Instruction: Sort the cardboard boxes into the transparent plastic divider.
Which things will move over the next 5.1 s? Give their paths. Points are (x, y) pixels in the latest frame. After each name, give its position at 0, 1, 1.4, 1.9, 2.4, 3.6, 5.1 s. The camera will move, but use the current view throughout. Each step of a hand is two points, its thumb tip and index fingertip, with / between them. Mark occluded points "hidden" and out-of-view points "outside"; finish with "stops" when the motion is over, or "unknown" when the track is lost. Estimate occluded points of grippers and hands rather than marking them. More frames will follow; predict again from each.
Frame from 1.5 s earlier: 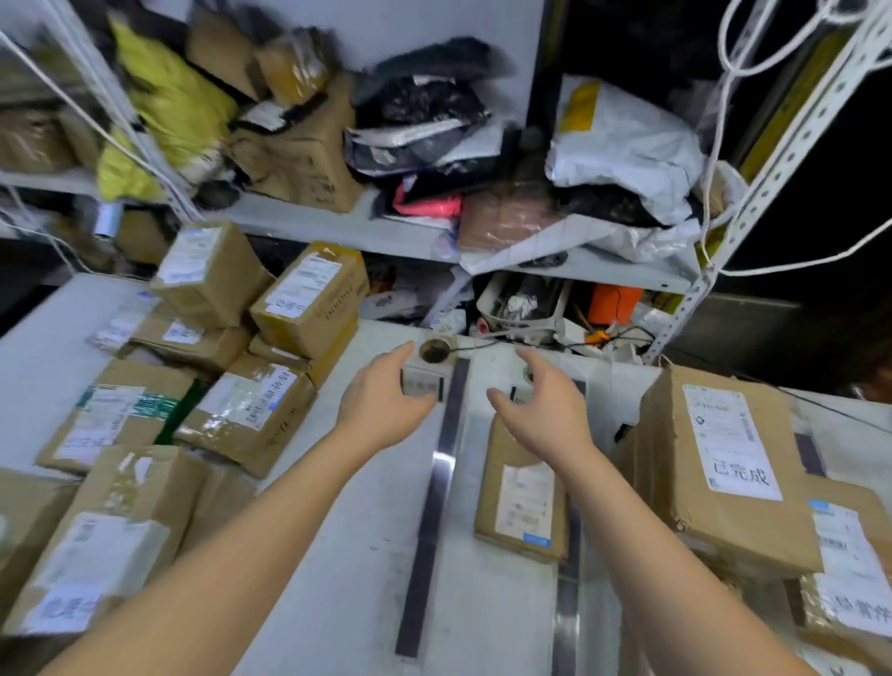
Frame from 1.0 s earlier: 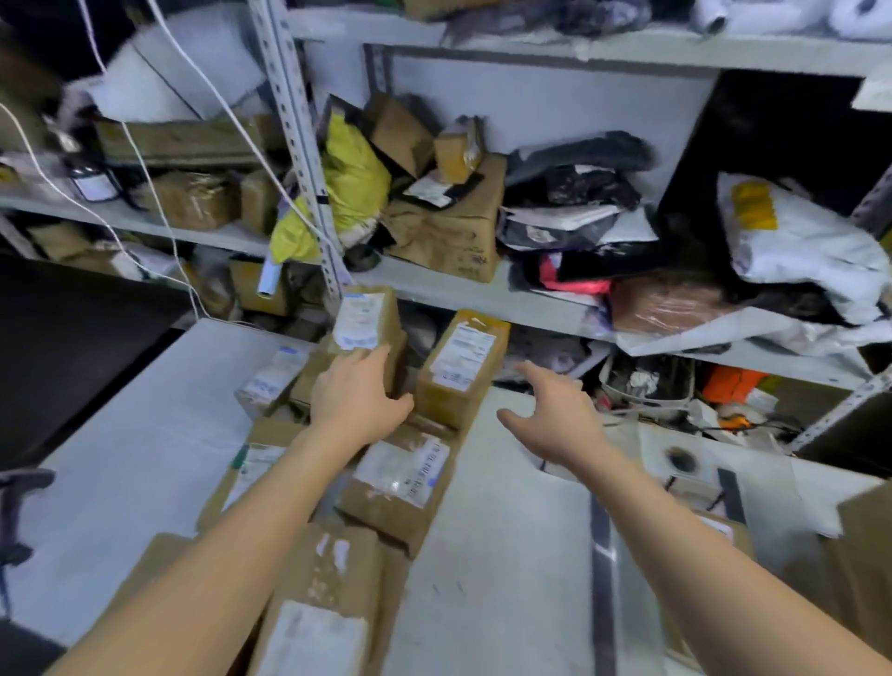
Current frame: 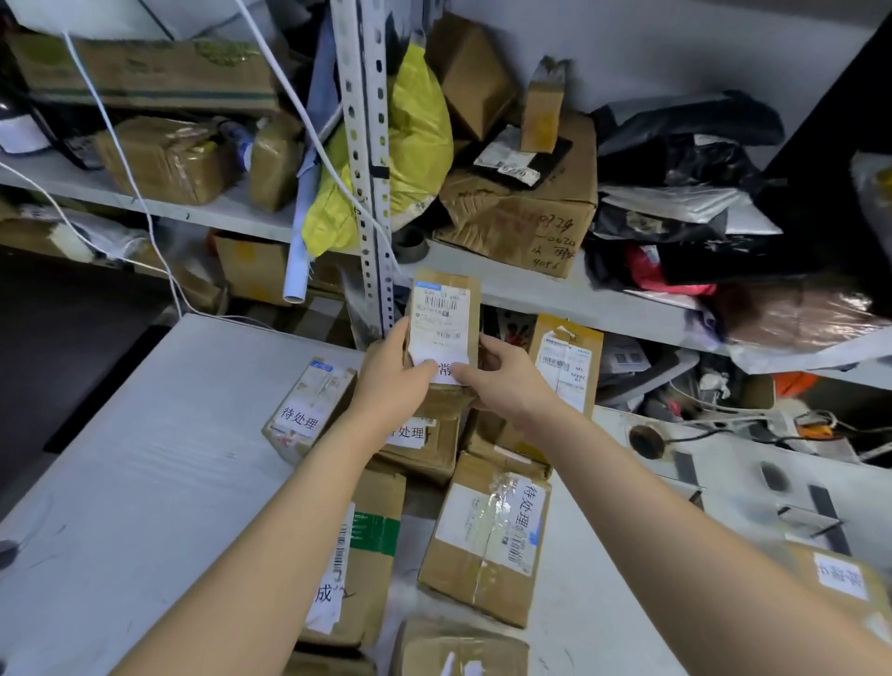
narrow cardboard box with blue-marked 异常件 label: (443, 339) outside outside outside outside outside outside
left hand: (433, 362)/(426, 311) outside outside outside outside outside outside
right hand: (453, 367)/(454, 337) outside outside outside outside outside outside/(325, 673)

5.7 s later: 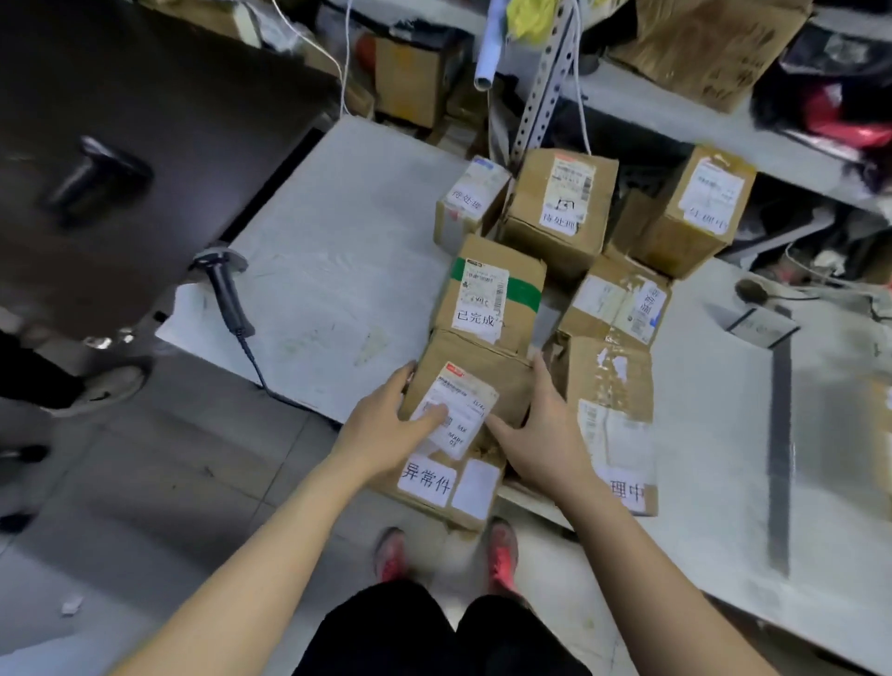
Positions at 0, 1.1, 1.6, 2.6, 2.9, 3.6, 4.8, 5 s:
large cardboard box with red-marked label and 异常件 tag: (457, 425) (805, 391) outside outside outside outside hidden hidden
left hand: (447, 407)/(417, 358) (732, 323)/(708, 247) outside outside outside outside outside (836, 388)/(776, 304)
right hand: (488, 411)/(531, 350) (793, 377)/outside outside outside outside outside outside outside

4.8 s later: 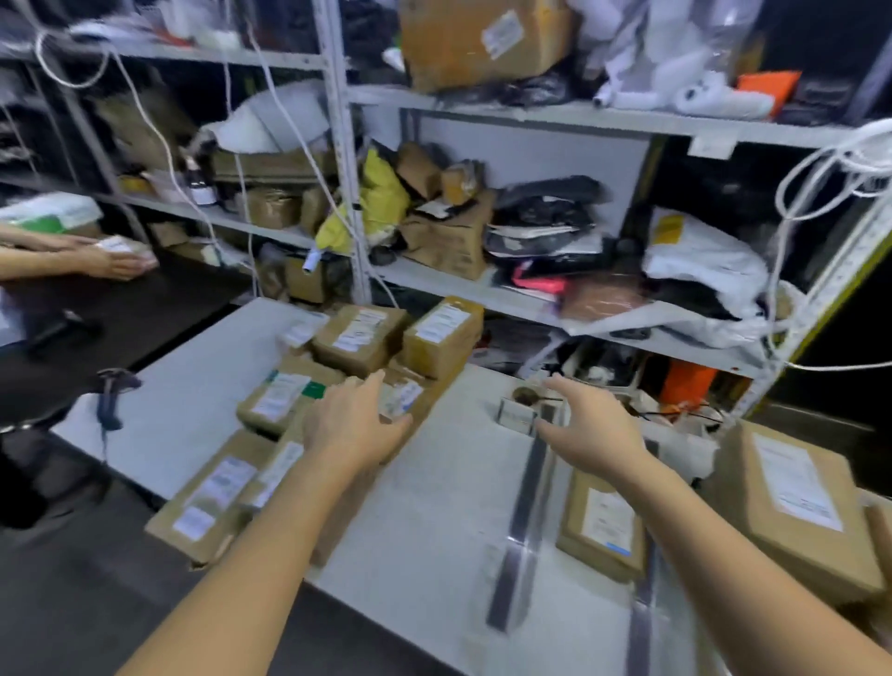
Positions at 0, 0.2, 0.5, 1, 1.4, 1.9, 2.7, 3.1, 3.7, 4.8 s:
yellow-taped cardboard box labeled 处理中: (443, 334) (443, 334) (443, 334) (446, 336) (446, 334) (473, 325) (630, 471) (623, 486) (631, 496) (630, 494)
left hand: (409, 406)/(377, 364) (366, 393)/(344, 352) (372, 355)/(359, 331) (424, 323)/(420, 314) (430, 328)/(429, 315) (453, 321)/(447, 302) (625, 481)/(618, 434) (627, 502)/(616, 460) (627, 513)/(617, 470) (309, 425)/(312, 391)
right hand: (532, 414)/(535, 375) (474, 385)/(482, 350) (461, 361)/(473, 338) (443, 329)/(463, 329) (430, 329)/(452, 316) (450, 321)/(463, 303) (637, 488)/(653, 462) (626, 507)/(646, 484) (635, 516)/(659, 502) (353, 442)/(381, 410)

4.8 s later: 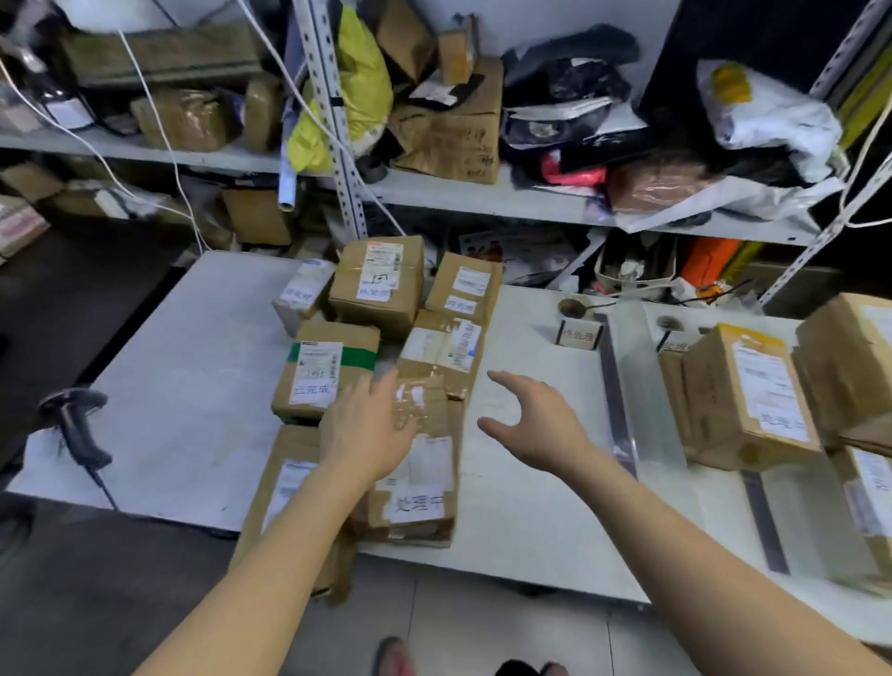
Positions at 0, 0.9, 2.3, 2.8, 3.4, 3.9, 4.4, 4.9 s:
cardboard box with torn label patches and 处理中 tag: (415, 457) (463, 425) (821, 532) (792, 579) (749, 546) stops
left hand: (412, 411)/(393, 367) (444, 422)/(439, 392) (839, 541)/(819, 483) (803, 589)/(786, 535) (747, 573)/(715, 518) (790, 560)/(738, 506) (575, 448)/(546, 392) (386, 468)/(363, 428)
right hand: (478, 418)/(488, 370) (475, 433)/(480, 405) (879, 540)/(875, 502) (835, 603)/(824, 556) (782, 585)/(780, 534) (791, 507)/(794, 468) (655, 440)/(646, 382) (474, 476)/(483, 430)

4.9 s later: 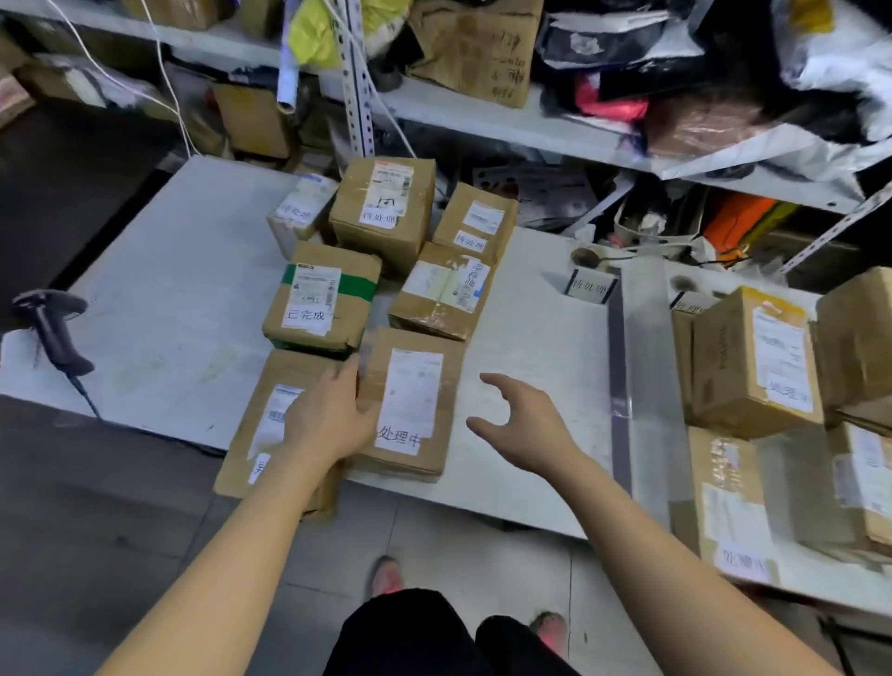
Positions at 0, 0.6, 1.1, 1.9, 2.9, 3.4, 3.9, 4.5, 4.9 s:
wide cardboard box with long white 处理中 label: (408, 401) (414, 396) (540, 376) (838, 515) (780, 486) stops
clear-taped cardboard box with sideways 待处理 label: (442, 290) (442, 290) (442, 290) (442, 290) (442, 290) (442, 290) (442, 290) (457, 303) (532, 313)
left hand: (382, 401)/(359, 358) (393, 412)/(384, 377) (532, 392)/(516, 339) (863, 532)/(823, 479) (764, 443)/(731, 373) (525, 329)/(499, 279) (438, 296)/(424, 282) (455, 314)/(437, 298) (538, 327)/(515, 305)
right hand: (471, 417)/(484, 372) (430, 433)/(452, 386) (589, 425)/(602, 376) outside (829, 460)/(837, 405) (613, 339)/(620, 293) (477, 304)/(502, 279) (479, 314)/(486, 288) (562, 332)/(571, 301)

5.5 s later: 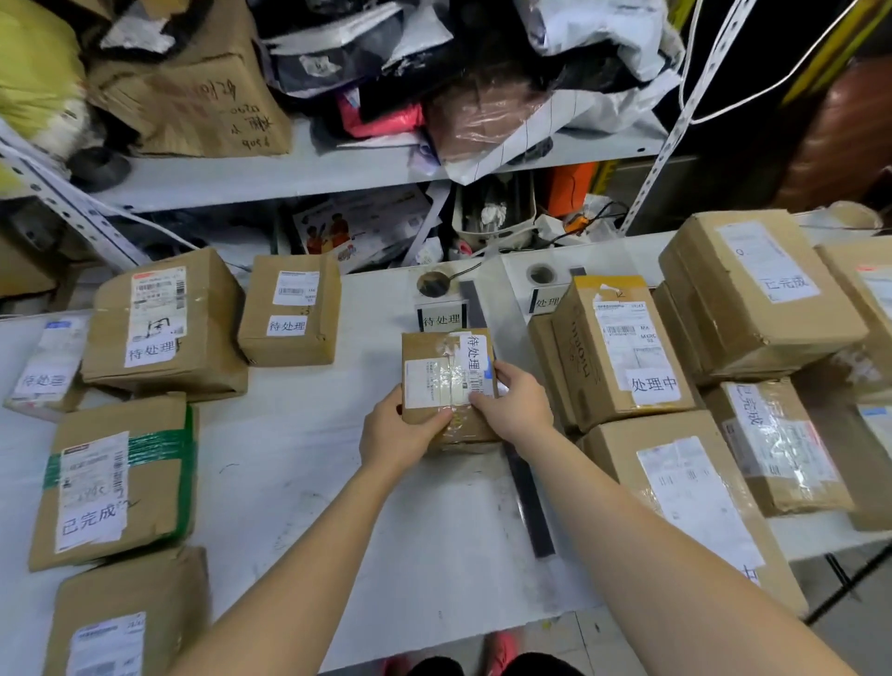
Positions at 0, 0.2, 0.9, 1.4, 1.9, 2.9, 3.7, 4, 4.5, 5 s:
small cardboard box with barcode label and 待处理 tag: (290, 308) (290, 308) (290, 308) (293, 305) (299, 309) (325, 355) (453, 568) (460, 561) (462, 571) (463, 603)
left hand: (452, 405)/(426, 379) (451, 400)/(424, 375) (293, 335)/(263, 310) (272, 304)/(249, 272) (285, 309)/(263, 297) (315, 372)/(292, 330) (445, 580)/(403, 521) (450, 581)/(422, 519) (434, 554)/(405, 502) (223, 548)/(172, 487)
right hand: (471, 392)/(488, 361) (470, 385)/(489, 357) (385, 340)/(408, 295) (312, 311)/(325, 272) (304, 323)/(319, 303) (344, 396)/(365, 342) (485, 607)/(490, 521) (495, 598)/(497, 523) (473, 594)/(487, 489) (335, 518)/(321, 427)

